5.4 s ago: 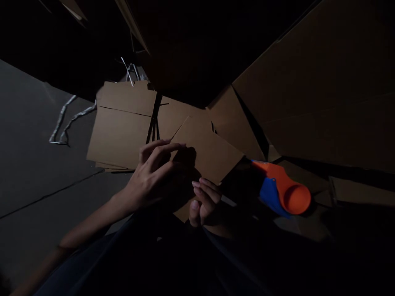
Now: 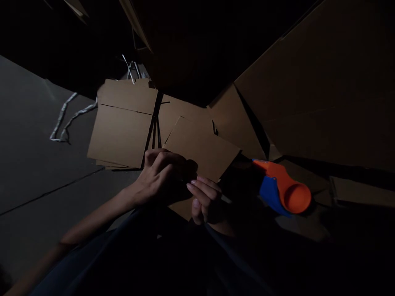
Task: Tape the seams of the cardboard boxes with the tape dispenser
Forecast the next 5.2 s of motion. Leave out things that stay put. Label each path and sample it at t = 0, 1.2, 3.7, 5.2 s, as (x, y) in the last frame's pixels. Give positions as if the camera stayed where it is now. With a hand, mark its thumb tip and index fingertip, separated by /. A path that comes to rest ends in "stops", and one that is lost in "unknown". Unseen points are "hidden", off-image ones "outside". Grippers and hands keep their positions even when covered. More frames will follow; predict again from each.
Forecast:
brown cardboard box: (199, 160) (214, 143) (217, 151) (219, 153)
left hand: (174, 171)/(185, 173) (197, 176)/(204, 150) (205, 201)/(214, 144) (218, 196)/(188, 136)
right hand: (199, 200)/(187, 187) (206, 167)/(202, 170) (212, 203)/(205, 202) (214, 168)/(270, 139)

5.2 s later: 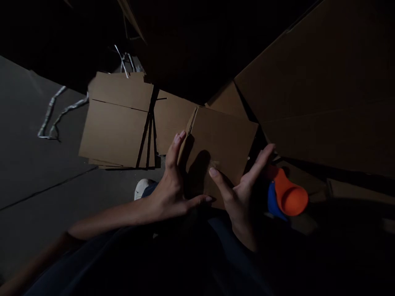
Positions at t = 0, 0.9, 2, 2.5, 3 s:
brown cardboard box: (216, 156) (205, 164) (190, 167) (175, 164) (172, 170)
left hand: (214, 202)/(183, 140) (197, 176)/(162, 128) (190, 172)/(153, 100) (187, 212)/(211, 185) unknown
right hand: (211, 170)/(270, 142) (187, 186)/(245, 146) (204, 180)/(230, 144) (199, 185)/(211, 153) (188, 192)/(191, 160)

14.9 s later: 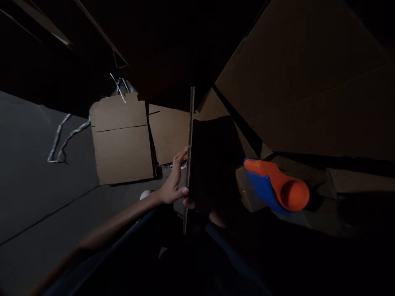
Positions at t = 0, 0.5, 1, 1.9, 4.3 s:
brown cardboard box: (189, 160) (190, 161) (192, 163) (196, 174) (196, 163)
left hand: (186, 192)/(189, 149) (189, 192)/(189, 149) (189, 188)/(178, 145) (172, 172)/(173, 170) unknown

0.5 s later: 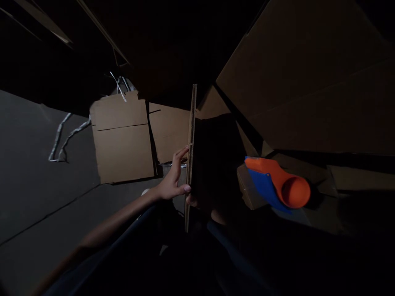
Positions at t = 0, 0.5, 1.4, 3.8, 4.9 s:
brown cardboard box: (191, 159) (194, 161) (197, 171) (197, 162) (185, 165)
left hand: (191, 189)/(191, 147) (190, 185)/(180, 143) (173, 170)/(174, 168) unknown

